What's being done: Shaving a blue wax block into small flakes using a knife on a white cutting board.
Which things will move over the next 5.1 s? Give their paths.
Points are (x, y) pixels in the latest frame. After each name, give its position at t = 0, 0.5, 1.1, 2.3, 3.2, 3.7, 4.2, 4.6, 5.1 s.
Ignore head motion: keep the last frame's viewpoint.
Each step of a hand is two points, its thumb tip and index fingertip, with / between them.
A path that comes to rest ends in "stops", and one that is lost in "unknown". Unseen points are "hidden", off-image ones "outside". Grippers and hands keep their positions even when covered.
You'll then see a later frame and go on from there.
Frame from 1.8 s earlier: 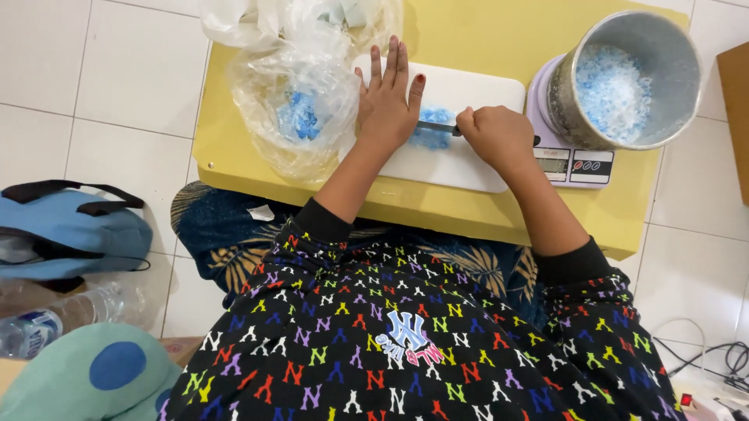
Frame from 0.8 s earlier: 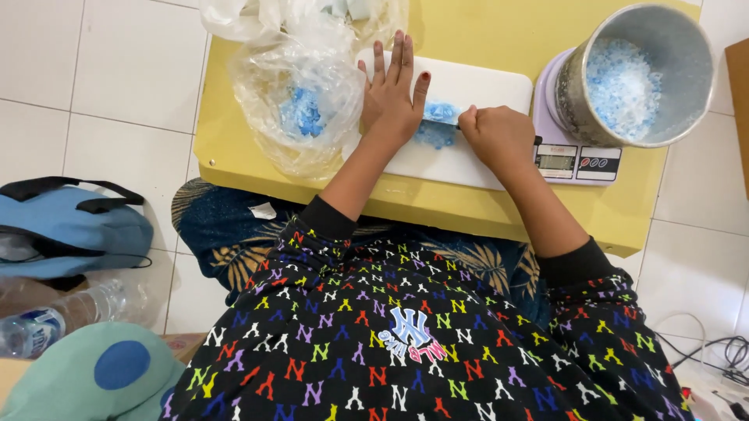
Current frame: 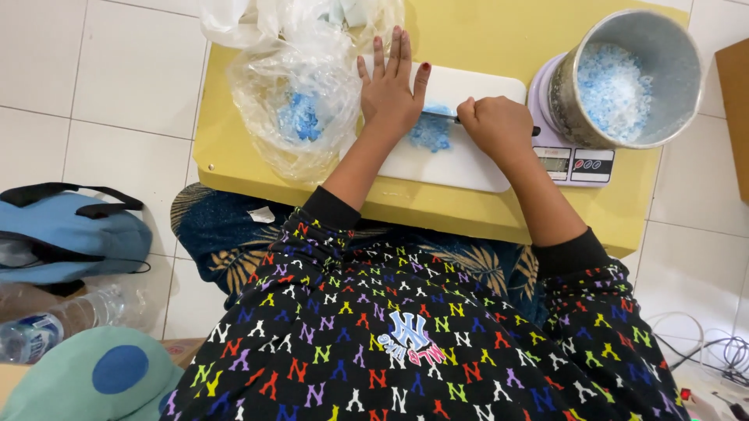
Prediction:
black-handled knife: (451, 117) (451, 118) (447, 127) (450, 108) (451, 137) (449, 141) (449, 126) (448, 124) (446, 137)
left hand: (427, 68)/(403, 32) (424, 68)/(404, 33) (424, 76)/(405, 40) (426, 59)/(405, 25) (426, 90)/(406, 50) (427, 95)/(407, 51) (426, 81)/(407, 47) (424, 77)/(405, 43) (425, 95)/(405, 62)
right hand: (472, 101)/(488, 136) (472, 101)/(487, 135) (469, 108)/(478, 142) (471, 90)/(488, 119) (473, 120)/(469, 152) (469, 124)/(484, 159) (470, 108)/(485, 142) (470, 106)/(483, 139) (468, 119)/(481, 155)

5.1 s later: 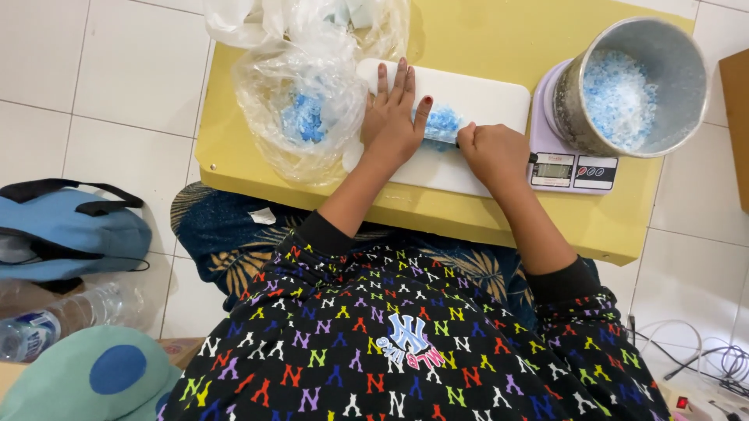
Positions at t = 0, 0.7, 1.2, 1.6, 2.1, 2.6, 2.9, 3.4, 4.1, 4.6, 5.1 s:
black-handled knife: (449, 143) (452, 146) (456, 134) (459, 125) (459, 129) (454, 134) (457, 134) (453, 139) (461, 124) (455, 132) (457, 134)
left hand: (429, 100)/(410, 67) (431, 98)/(411, 59) (428, 79)/(410, 42) (434, 79)/(411, 43) (432, 70)/(411, 38) (429, 85)/(410, 49) (428, 76)/(408, 40) (427, 84)/(407, 50) (433, 75)/(413, 36) (429, 81)/(412, 45) (431, 85)/(409, 52)
right hand: (471, 126)/(484, 161) (473, 128)/(489, 162) (476, 121)/(481, 152) (479, 109)/(494, 138) (479, 118)/(480, 149) (473, 117)/(488, 151) (479, 121)/(482, 153) (472, 122)/(485, 156) (484, 106)/(498, 140) (477, 114)/(488, 147) (478, 121)/(489, 151)

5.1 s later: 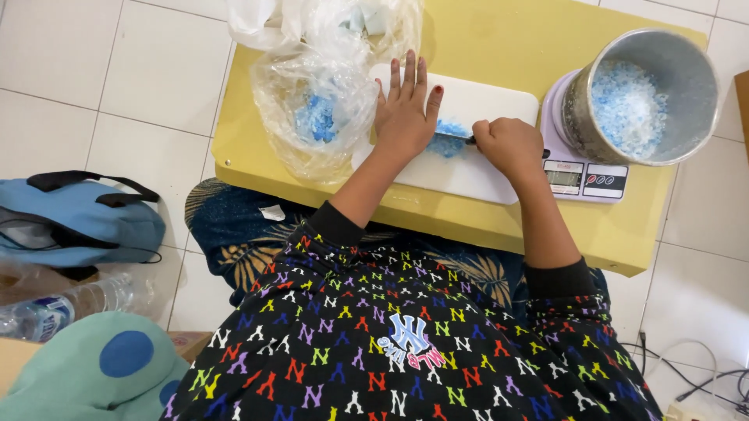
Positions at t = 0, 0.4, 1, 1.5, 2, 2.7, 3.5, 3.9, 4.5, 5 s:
black-handled knife: (465, 138) (463, 141) (464, 150) (466, 150) (458, 156) (468, 142) (471, 132) (467, 133) (465, 147) (464, 138)
left hand: (440, 90)/(420, 57) (438, 95)/(423, 61) (440, 103)/(427, 67) (441, 101)/(429, 61) (435, 107)/(423, 71) (443, 92)/(431, 54) (440, 80)/(429, 44) (441, 82)/(431, 45) (444, 102)/(436, 62) (442, 131)/(453, 94)
right hand: (486, 126)/(497, 155) (484, 123)/(495, 157) (485, 134)/(498, 166) (488, 135)/(492, 169) (480, 138)/(487, 172) (478, 126)/(491, 158) (493, 109)/(497, 150) (488, 113)/(496, 152) (485, 130)/(496, 165) (488, 125)/(481, 161)

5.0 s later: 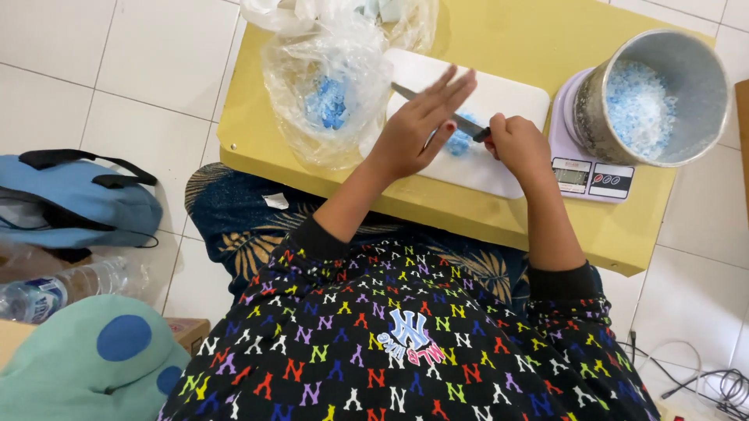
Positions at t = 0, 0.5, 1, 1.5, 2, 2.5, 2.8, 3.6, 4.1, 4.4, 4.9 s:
handful of blue wax pieces: hidden (354, 95) (358, 91) (333, 90) (366, 103) (453, 125) (446, 120) hidden hidden hidden hidden
left hand: (456, 122)/(471, 84) (358, 106)/(363, 80) (354, 105)/(354, 83) (337, 96)/(334, 84) (376, 117)/(382, 97) (450, 136)/(461, 109) (444, 135)/(460, 123) (446, 90)/(436, 60) (449, 96)/(438, 63) (457, 83)/(439, 53) (452, 91)/(437, 59)
right hand: (499, 118)/(489, 155) (498, 122)/(498, 163) (498, 123)/(501, 163) (497, 124)/(501, 162) (497, 123)/(501, 162) (504, 111)/(492, 150) (500, 105)/(490, 155) (485, 116)/(499, 150) (484, 122)/(494, 155) (488, 112)/(502, 149) (482, 120)/(492, 153)

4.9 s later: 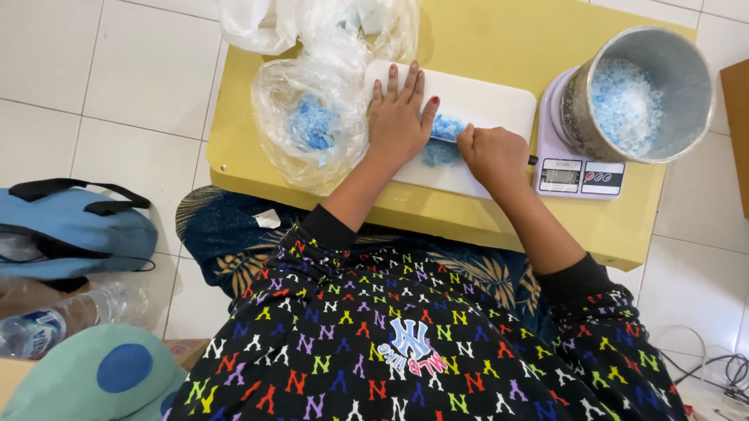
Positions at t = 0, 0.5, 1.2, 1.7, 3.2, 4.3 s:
black-handled knife: (451, 141) (453, 136) (453, 138) (459, 134) (459, 127) (460, 133)
left hand: (437, 101)/(421, 70) (438, 94)/(420, 64) (439, 95)/(420, 66) (449, 84)/(422, 62) (443, 84)/(425, 58) (446, 89)/(425, 60)
right hand: (470, 127)/(482, 159) (472, 120)/(486, 155) (472, 122)/(486, 155) (481, 120)/(481, 156) (477, 111)/(493, 142) (481, 117)/(496, 148)

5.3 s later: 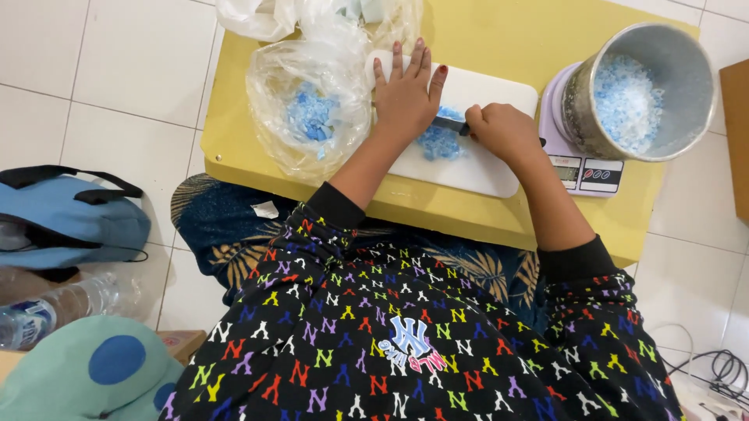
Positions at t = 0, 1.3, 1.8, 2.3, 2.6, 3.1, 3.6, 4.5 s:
right hand: (477, 112)/(477, 146) (482, 103)/(496, 139) (478, 106)/(493, 140) (479, 111)/(493, 147) (478, 114)/(488, 150) (475, 115)/(485, 155) (475, 111)/(478, 148) (481, 98)/(498, 134)

